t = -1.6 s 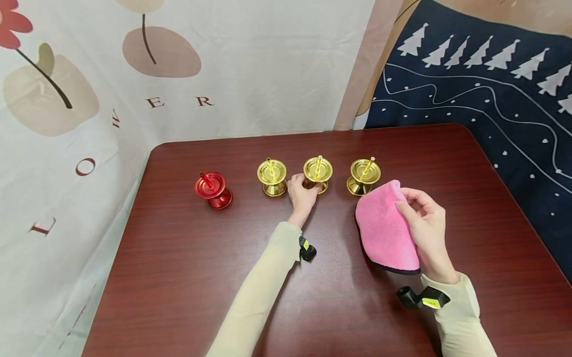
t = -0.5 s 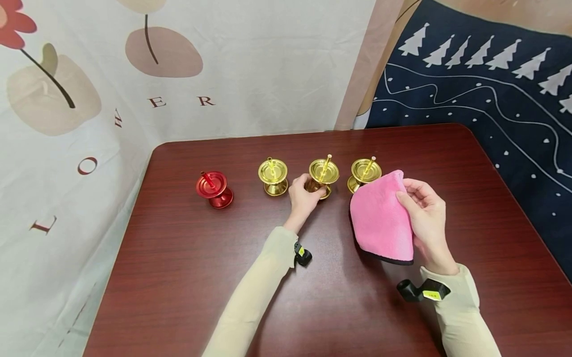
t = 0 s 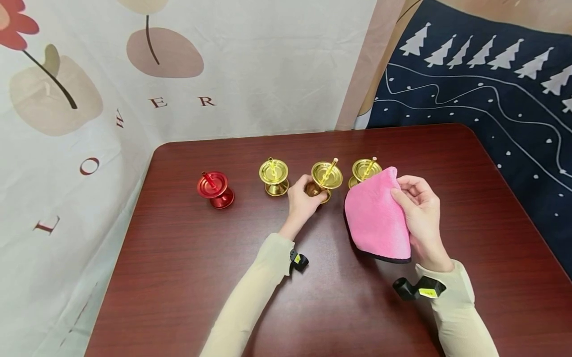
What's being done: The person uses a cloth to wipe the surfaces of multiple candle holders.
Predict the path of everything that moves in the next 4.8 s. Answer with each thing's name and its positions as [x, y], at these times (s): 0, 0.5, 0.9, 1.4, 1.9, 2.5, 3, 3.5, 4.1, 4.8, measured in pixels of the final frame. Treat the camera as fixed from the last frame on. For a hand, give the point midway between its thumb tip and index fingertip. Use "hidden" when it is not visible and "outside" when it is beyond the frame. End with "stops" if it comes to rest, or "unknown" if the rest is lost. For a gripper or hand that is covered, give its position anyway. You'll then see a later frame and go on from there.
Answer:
pink cloth with black trim: [377, 216] [361, 212] [356, 209] [349, 207] [345, 208] [356, 213] [356, 215] [361, 208] [362, 206] [358, 204]
gold candle holder: [324, 181] [326, 183] [327, 185] [326, 185] [326, 186] [332, 186] stops
left hand: [314, 187] [315, 190] [317, 194] [317, 193] [318, 193] [324, 191] stops
right hand: [387, 185] [371, 178] [360, 174] [352, 177] [340, 188] [349, 181] [345, 189] [366, 180] [370, 184] [357, 180]

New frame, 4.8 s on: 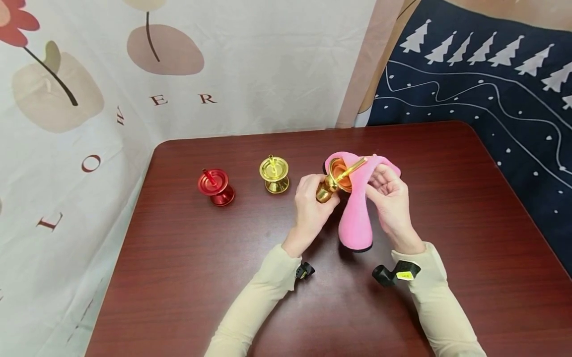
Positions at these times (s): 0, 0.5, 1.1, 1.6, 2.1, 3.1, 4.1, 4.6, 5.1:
pink cloth with black trim: [357, 200] [352, 201] [355, 197] [361, 195] [353, 201] [349, 201] [367, 195] [372, 196] [367, 201]
gold candle holder: [333, 181] [336, 183] [338, 184] [334, 180] [336, 180] [329, 180] [326, 175] [322, 175] [321, 174]
left hand: [324, 187] [327, 189] [326, 191] [322, 187] [325, 186] [319, 187] [313, 183] stops
right hand: [357, 176] [352, 177] [362, 169] [371, 169] [352, 175] [354, 173] [372, 174] [386, 172] [375, 173]

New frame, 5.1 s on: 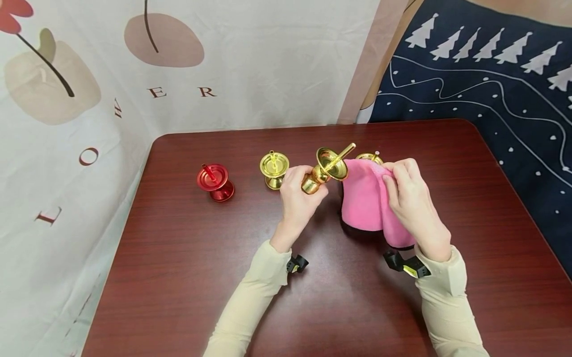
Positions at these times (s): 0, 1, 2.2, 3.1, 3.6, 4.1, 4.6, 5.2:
pink cloth with black trim: [370, 199] [356, 206] [357, 204] [357, 214] [339, 216] [347, 214] [348, 213] [341, 218]
gold candle holder: [324, 172] [326, 173] [327, 175] [325, 173] [332, 170] [350, 169] [353, 165] [347, 158]
left hand: [310, 179] [315, 180] [314, 182] [316, 182] [322, 181] [332, 186] [328, 183] [322, 174]
right hand: [378, 171] [349, 182] [348, 177] [352, 185] [344, 180] [355, 175] [358, 170] [348, 179]

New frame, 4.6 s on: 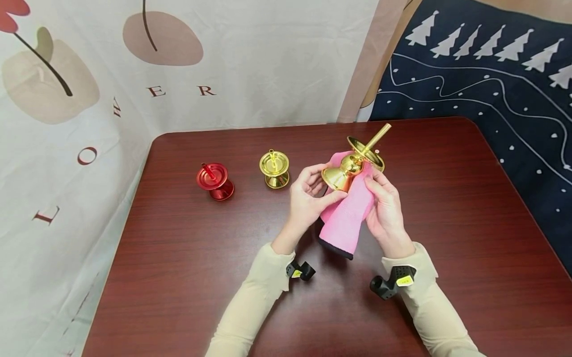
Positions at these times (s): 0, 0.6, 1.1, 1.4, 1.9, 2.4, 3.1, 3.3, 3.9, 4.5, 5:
pink cloth with black trim: [348, 212] [340, 217] [341, 206] [341, 208] [338, 213] [341, 210] [335, 210] [335, 210] [335, 211] [335, 210] [342, 210]
gold candle holder: [353, 164] [347, 157] [337, 155] [337, 153] [342, 159] [334, 158] [336, 156] [336, 155] [331, 157] [337, 159] [329, 157]
left hand: [328, 182] [322, 173] [313, 170] stops
right hand: [358, 169] [347, 178] [335, 174] [334, 180] [338, 174] [338, 175] [339, 174] [337, 171] [338, 174] [332, 173] [337, 175]

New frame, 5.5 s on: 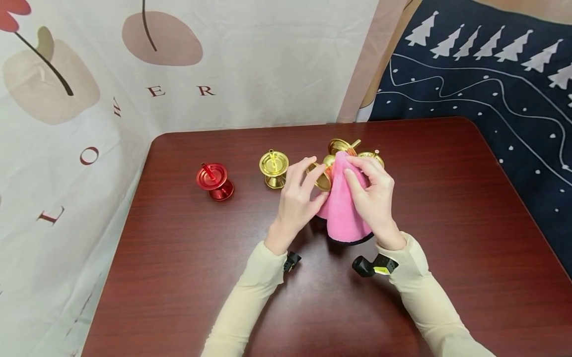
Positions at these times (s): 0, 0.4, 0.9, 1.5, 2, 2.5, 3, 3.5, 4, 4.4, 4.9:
pink cloth with black trim: [342, 203] [342, 204] [342, 205] [340, 208] [332, 212] [333, 216] [336, 211] [337, 212] [339, 215] [344, 213] [356, 211]
gold candle holder: [331, 161] [330, 161] [327, 161] [329, 159] [337, 159] [329, 155] [336, 161] [335, 166] [330, 172] stops
left hand: [318, 177] [318, 178] [315, 175] [314, 172] [312, 171] [308, 169] [314, 173] [320, 176] [322, 182] [322, 179] [319, 175]
right hand: [338, 163] [331, 166] [337, 168] [329, 177] [332, 176] [332, 179] [344, 174] [344, 175] [340, 179] [347, 175] [366, 176]

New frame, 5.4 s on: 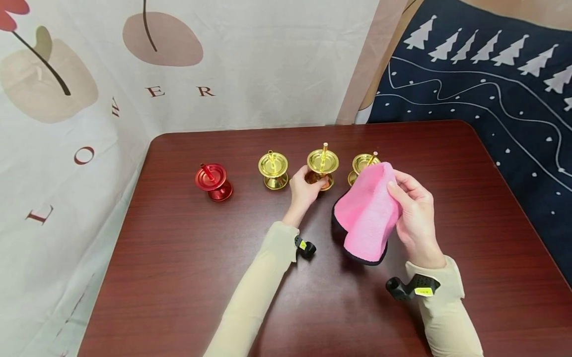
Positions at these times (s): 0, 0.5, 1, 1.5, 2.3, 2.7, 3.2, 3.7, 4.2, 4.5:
left hand: [315, 175] [312, 174] [313, 174] [313, 174] [295, 185] [278, 187] [263, 179] [268, 177] stops

